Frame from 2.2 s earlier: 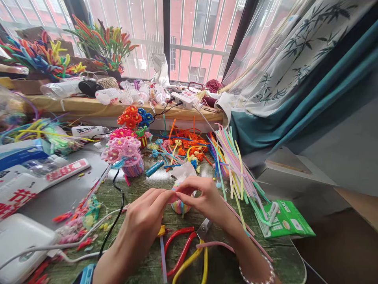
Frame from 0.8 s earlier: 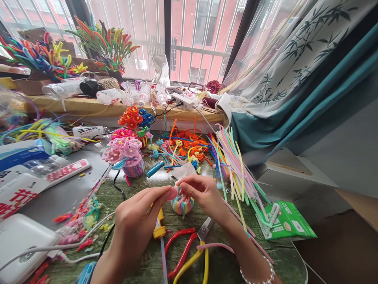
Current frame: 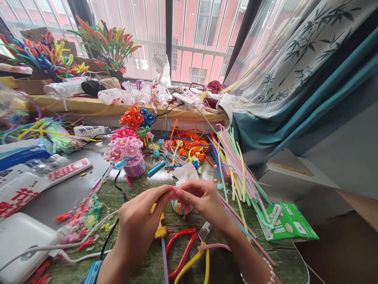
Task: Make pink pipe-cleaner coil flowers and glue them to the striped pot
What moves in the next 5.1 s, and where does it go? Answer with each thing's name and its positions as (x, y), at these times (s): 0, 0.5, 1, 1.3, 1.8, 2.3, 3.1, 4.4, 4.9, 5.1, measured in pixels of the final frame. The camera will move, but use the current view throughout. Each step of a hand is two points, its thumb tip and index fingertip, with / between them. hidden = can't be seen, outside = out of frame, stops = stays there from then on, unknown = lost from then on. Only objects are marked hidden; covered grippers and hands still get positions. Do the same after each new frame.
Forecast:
pink pipe-cleaner coil: (175, 192) (175, 191) (174, 191) (172, 190) (173, 191) (176, 190) (174, 188) (169, 198) (177, 201) (177, 205)
left hand: (170, 193)/(173, 191) (170, 192)/(174, 189) (173, 190)/(175, 191) (170, 188)/(173, 189) (171, 191)/(173, 184) (174, 195)/(176, 194) (171, 189)/(176, 187) (172, 198)/(174, 202) (177, 207)/(176, 208) (180, 214)/(178, 214)
right hand: (175, 193)/(173, 197) (172, 192)/(171, 195) (172, 194)/(172, 196) (172, 194)/(173, 197) (173, 195)/(174, 197) (178, 189)/(177, 191) (176, 188)/(175, 189) (172, 194)/(169, 199) (176, 202)/(174, 207) (180, 208)/(176, 211)

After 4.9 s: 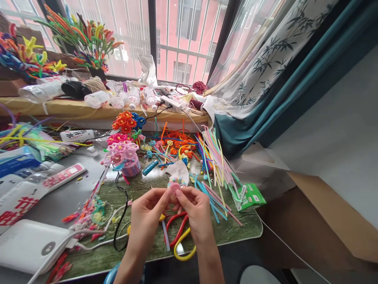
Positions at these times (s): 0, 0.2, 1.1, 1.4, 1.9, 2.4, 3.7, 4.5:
pink pipe-cleaner coil: (175, 189) (176, 192) (176, 193) (179, 197) (178, 196) (183, 193) (156, 195) (168, 201)
left hand: (176, 193)/(174, 194) (178, 197)/(176, 198) (179, 196)/(173, 196) (184, 200)/(179, 202) (181, 197)/(180, 200) (185, 192)/(183, 196) (160, 196)/(160, 197) (172, 202)/(171, 202)
right hand: (175, 190)/(173, 194) (178, 193)/(174, 197) (179, 194)/(178, 196) (180, 196)/(179, 198) (182, 193)/(179, 198) (184, 189)/(181, 194) (158, 197)/(159, 200) (173, 198)/(172, 204)

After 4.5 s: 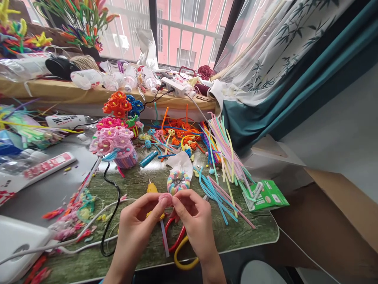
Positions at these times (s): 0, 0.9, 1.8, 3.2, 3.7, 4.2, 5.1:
pink pipe-cleaner coil: (166, 200) (166, 200) (166, 202) (159, 202) (159, 202) (159, 201) (158, 206)
left hand: (171, 202)/(170, 201) (168, 201)/(168, 201) (169, 202)/(170, 204) (163, 202)/(164, 207) (163, 201)/(165, 207) (163, 201)/(164, 205) (163, 206)/(162, 207)
right hand: (172, 197)/(170, 204) (176, 197)/(174, 202) (179, 194)/(178, 210) (159, 205)/(160, 211) (160, 204)/(159, 212) (161, 202)/(161, 209) (161, 205)/(161, 211)

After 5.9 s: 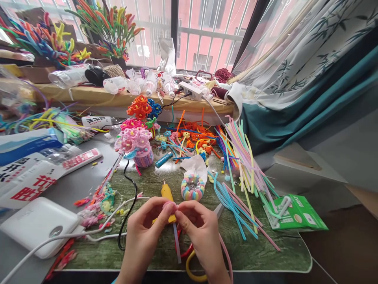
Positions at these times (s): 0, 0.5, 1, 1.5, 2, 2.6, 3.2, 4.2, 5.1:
pink pipe-cleaner coil: (170, 207) (174, 207) (174, 207) (175, 207) (174, 209) (171, 209) (176, 212) (175, 205) (179, 206)
left hand: (176, 206)/(174, 208) (177, 207)/(175, 212) (176, 207)/(175, 207) (180, 210)/(178, 212) (179, 209)/(178, 211) (177, 211)/(177, 212) (175, 208)/(175, 217) (175, 206)/(174, 208) (176, 211)/(177, 207)
right hand: (171, 212)/(172, 213) (175, 207)/(172, 211) (178, 206)/(173, 211) (178, 206)/(175, 208) (177, 208)/(171, 207) (175, 212)/(170, 209) (172, 218)/(173, 210) (174, 209)/(175, 209) (175, 207)/(172, 211)

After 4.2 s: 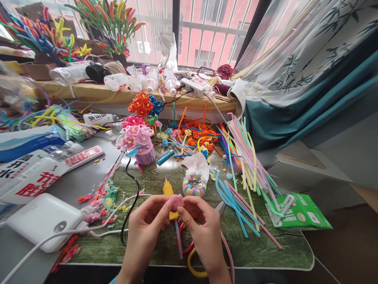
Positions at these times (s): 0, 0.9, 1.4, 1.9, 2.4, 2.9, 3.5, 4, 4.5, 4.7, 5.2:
pink pipe-cleaner coil: (177, 203) (180, 204) (181, 203) (185, 199) (177, 165) (181, 170) (178, 166) stops
bunch of light blue pipe cleaners: (236, 206) (236, 206) (236, 206) (236, 206) (236, 206) (228, 194) (227, 185) (238, 193) (236, 198) stops
left hand: (176, 203)/(176, 205) (178, 209)/(179, 205) (177, 208)/(183, 205) (183, 208)/(185, 204) (171, 162)/(172, 158) (177, 167)/(181, 168) (179, 157)/(178, 159) (202, 175)/(200, 180) unknown
right hand: (176, 206)/(176, 206) (177, 204)/(174, 209) (180, 205)/(177, 207) (182, 202)/(179, 208) (204, 192)/(203, 182) (226, 196)/(225, 192) (235, 183)/(233, 185) (217, 188)/(209, 187) (245, 202)/(241, 201) (247, 198)/(243, 199) (257, 194)/(249, 192)

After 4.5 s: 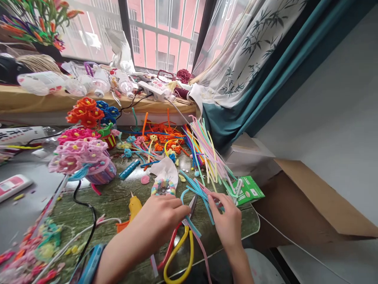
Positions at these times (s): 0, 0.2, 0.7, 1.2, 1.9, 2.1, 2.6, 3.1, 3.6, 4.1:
pink pipe-cleaner coil: (145, 179) (145, 179) (145, 179) (145, 179) hidden hidden hidden (143, 181) (134, 169) (143, 176)
long pink pipe cleaner: hidden (208, 191) (211, 192) (207, 192) (151, 201) (159, 219) (174, 208) (101, 208) (101, 173) (118, 176)
right hand: (210, 197)/(207, 197) (213, 193)/(210, 195) (217, 189)/(212, 189) (221, 178)/(215, 179) (149, 173)/(151, 183) (143, 189)/(151, 200) (144, 187)/(148, 198) (144, 180)/(145, 178) (130, 177)/(137, 174) (142, 175)/(142, 184)

